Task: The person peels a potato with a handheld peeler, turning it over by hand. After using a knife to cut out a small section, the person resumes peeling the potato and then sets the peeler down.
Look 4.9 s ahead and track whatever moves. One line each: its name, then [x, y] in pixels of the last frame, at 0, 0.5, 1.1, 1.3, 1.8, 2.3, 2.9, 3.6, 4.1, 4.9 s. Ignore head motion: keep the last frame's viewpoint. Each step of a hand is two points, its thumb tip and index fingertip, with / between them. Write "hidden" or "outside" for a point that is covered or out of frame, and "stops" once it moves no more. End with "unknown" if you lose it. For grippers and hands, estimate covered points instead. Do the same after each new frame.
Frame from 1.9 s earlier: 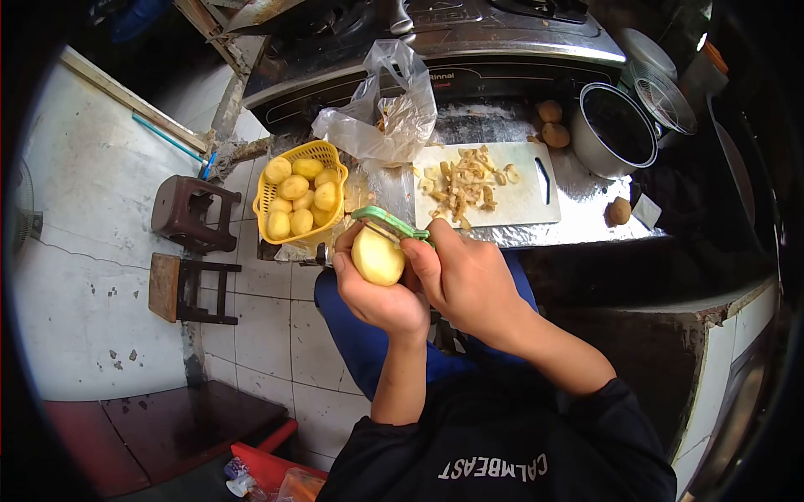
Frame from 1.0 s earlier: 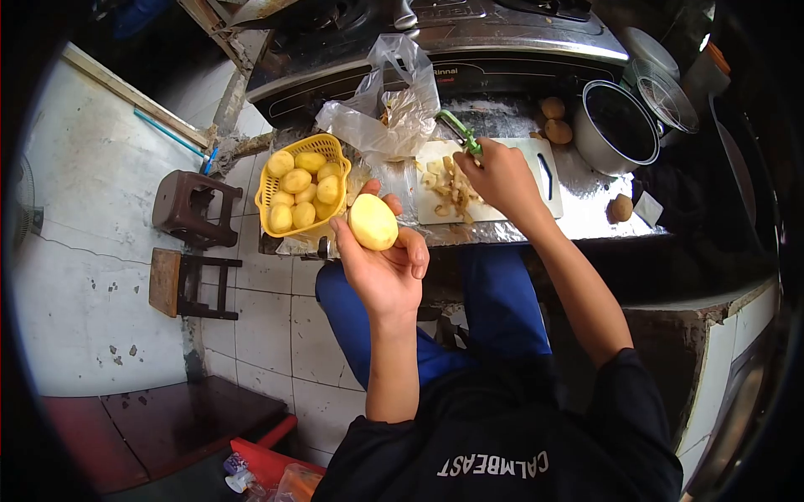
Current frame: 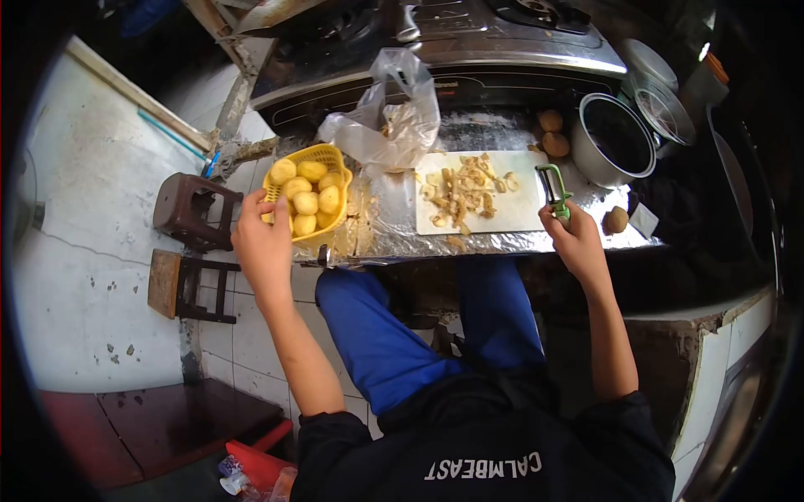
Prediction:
brown-skinned potato: [616, 221] [620, 221] [422, 307] [409, 325] [389, 338] [394, 346] [399, 305] [403, 307] [377, 315] [380, 286]
green handheld peeler: [558, 203] [631, 216] [478, 303] [438, 331] [418, 328] [425, 303] [455, 235] [440, 278] [398, 299] [407, 262]
left hand: [281, 199]/[264, 194] [495, 256]/[489, 240] [388, 271]/[426, 270] [360, 288]/[418, 285] [343, 306]/[391, 294] [357, 310]/[400, 300] [368, 272]/[407, 268] [366, 282]/[409, 269] [339, 308]/[379, 281] [335, 301]/[370, 257]
right hand: [545, 214]/[546, 221] [613, 223]/[634, 216] [472, 319]/[484, 300] [448, 344]/[476, 334] [421, 345]/[450, 337] [428, 326]/[457, 320] [438, 260]/[461, 265] [417, 313]/[429, 282] [397, 318]/[428, 314] [405, 280]/[428, 293]

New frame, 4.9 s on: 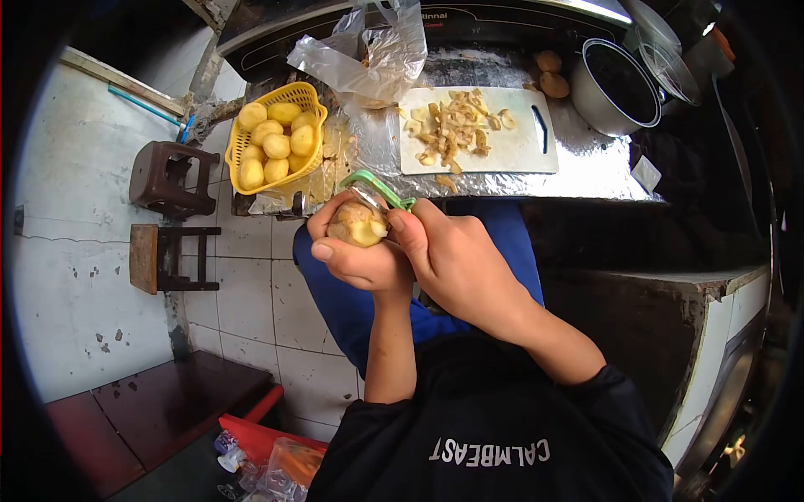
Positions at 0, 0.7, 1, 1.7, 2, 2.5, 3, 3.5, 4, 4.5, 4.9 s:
brown-skinned potato: [357, 225] [405, 160] [437, 143] [436, 144] [438, 143] [438, 134] [434, 144] [426, 136] [417, 135] [410, 144] [416, 133]
green handheld peeler: [391, 198] [439, 140] [461, 116] [461, 134] [456, 114] [489, 105] [459, 113] [492, 93] [465, 136] [483, 86] [495, 105]
left hand: [303, 249]/[346, 195] [347, 157]/[393, 138] [383, 124]/[429, 117] [399, 111]/[442, 128] [406, 109]/[436, 128] [400, 101]/[442, 125] [395, 115]/[433, 124] [380, 107]/[428, 120] [382, 113]/[422, 116] [369, 120]/[412, 125] [386, 107]/[430, 117]
right hand: [389, 220]/[417, 236] [440, 154]/[460, 180] [462, 127]/[479, 154] [463, 139]/[485, 153] [457, 123]/[477, 145] [477, 111]/[502, 124] [460, 123]/[477, 146] [469, 109]/[501, 114] [453, 145]/[465, 137] [477, 96]/[489, 116] [476, 124]/[505, 121]

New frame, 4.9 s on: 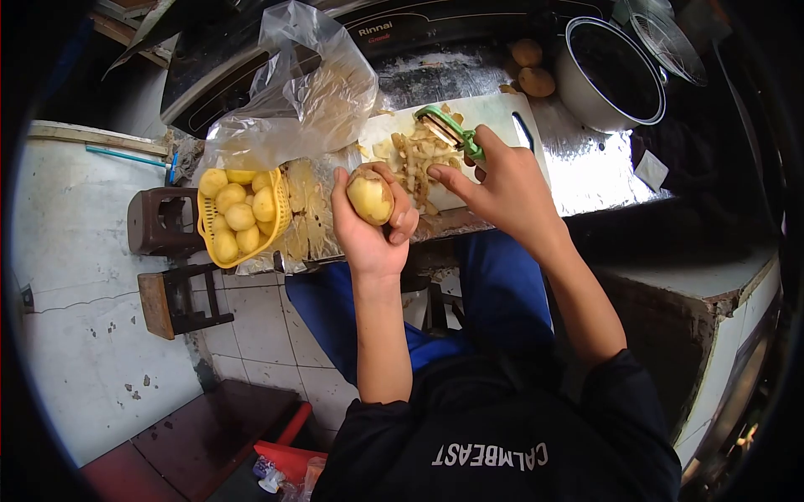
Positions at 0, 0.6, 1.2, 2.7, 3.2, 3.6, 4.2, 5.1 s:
brown-skinned potato: [371, 197] [379, 205] [368, 205] hidden [360, 232] [351, 234] [344, 239] [351, 285]
green handheld peeler: [462, 138] [417, 194] [454, 124] [485, 140] [507, 152] [514, 165] [553, 147] [564, 153]
left hand: [331, 171]/[383, 175] [348, 179]/[394, 180] [332, 186]/[381, 182] unknown
right hand: [441, 169]/[478, 155] [405, 227]/[427, 204] [447, 140]/[473, 164] [470, 156]/[498, 163] [523, 169]/[526, 171] [520, 180]/[527, 167] [553, 164]/[562, 153] [538, 151]/[539, 131]

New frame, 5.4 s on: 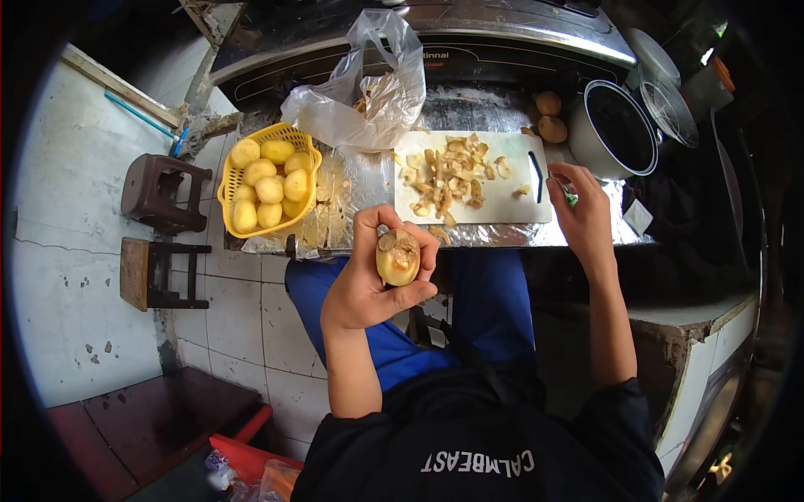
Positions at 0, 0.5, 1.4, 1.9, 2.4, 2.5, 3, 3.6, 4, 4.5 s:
brown-skinned potato: [397, 257] [394, 190] [402, 197] [399, 199] [400, 200] [401, 200] [386, 215] [364, 263] [339, 263] [332, 266]
large steel kitchen knife: hidden outside [474, 232] [439, 240] [432, 225] [433, 225] [417, 218] [523, 162] [512, 150] [522, 160]
left hand: [436, 293]/[400, 226] [406, 204]/[389, 172] [405, 214]/[391, 182] [403, 211]/[390, 183] [403, 213]/[392, 184] [403, 212]/[392, 183] [391, 227]/[380, 205] [345, 284]/[363, 227] [323, 286]/[340, 231] [320, 287]/[332, 237]
right hand: [552, 182]/[555, 167] outside [513, 313]/[519, 252] [472, 323]/[475, 268] [462, 304]/[464, 250] [463, 303]/[465, 249] [452, 304]/[451, 247] [557, 230]/[548, 195] [533, 195]/[531, 170] [417, 199]/[414, 183]

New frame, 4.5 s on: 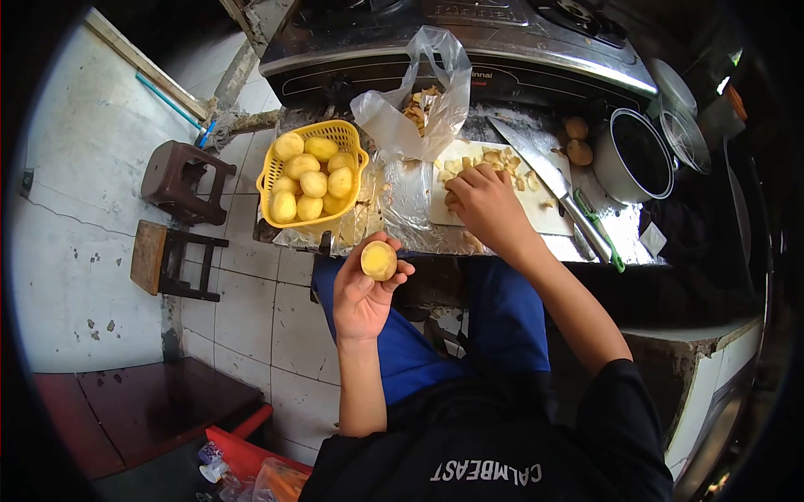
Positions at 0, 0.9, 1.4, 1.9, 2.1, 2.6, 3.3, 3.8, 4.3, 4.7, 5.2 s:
brown-skinned potato: [378, 260] [397, 249] [487, 268] [443, 265] [436, 270] [434, 284] [445, 301] [428, 301] [428, 287] [439, 270] [432, 255]
green handheld peeler: [598, 227] [598, 227] [598, 227] [598, 227] [597, 226] [626, 226] [478, 300] [461, 299] [462, 281] [467, 255] [465, 240]
small potato end piece: [452, 201] [428, 146] [413, 114] stops
left hand: [365, 278]/[380, 232] [414, 272]/[386, 225] [473, 301]/[461, 239] [411, 255]/[453, 246] [405, 255]/[448, 252] [400, 268]/[447, 266] [406, 290]/[441, 271] [380, 288]/[421, 270] [381, 270]/[424, 255] [393, 246]/[434, 241] [393, 228]/[428, 223]
right hand: [457, 206]/[456, 191] [482, 218]/[482, 195] [476, 290]/[472, 249] [606, 223]/[612, 217] [608, 236]/[614, 226] [623, 242]/[626, 241] [484, 327]/[492, 306] [471, 326]/[480, 304] [476, 307]/[485, 285] [482, 280]/[491, 259] [480, 261]/[492, 248]

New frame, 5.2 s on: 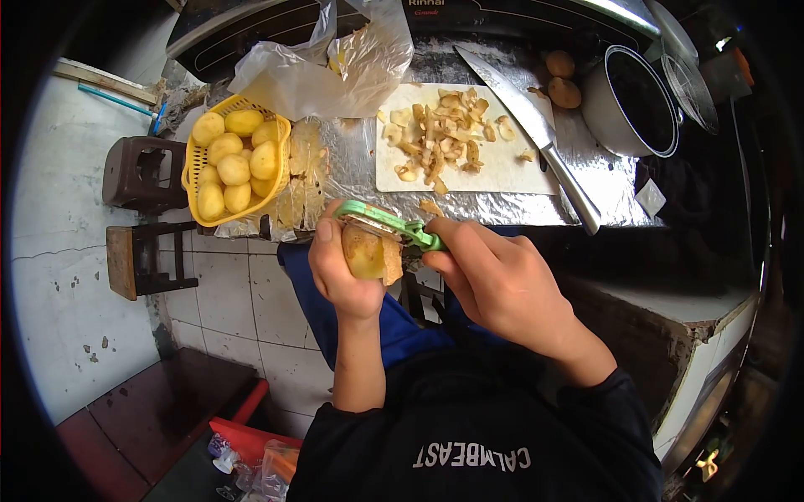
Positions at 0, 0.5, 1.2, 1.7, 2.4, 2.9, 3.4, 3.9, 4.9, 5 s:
brown-skinned potato: [368, 251] [382, 242] [408, 191] [387, 148] [359, 192] [383, 196] [413, 183] [383, 162] [373, 199] [370, 199]
green handheld peeler: [408, 231] [423, 208] [436, 139] [440, 111] [418, 170] [422, 156] [434, 137] [475, 93] [447, 173] [410, 216]
left hand: [310, 227]/[361, 207] [322, 220]/[361, 199] [368, 156]/[417, 147] [338, 133]/[387, 123] [310, 180]/[355, 163] [336, 169]/[365, 114] [386, 143]/[394, 97] [355, 137]/[382, 103] [310, 163]/[382, 169] [307, 168]/[381, 181]
right hand: [427, 264]/[444, 243] [434, 246]/[453, 227] [441, 180]/[458, 171] [440, 159]/[451, 145] [423, 213]/[432, 182] [427, 198]/[448, 191] [441, 177]/[459, 173] [449, 137]/[469, 125] [431, 223]/[439, 197] [422, 248]/[435, 227]

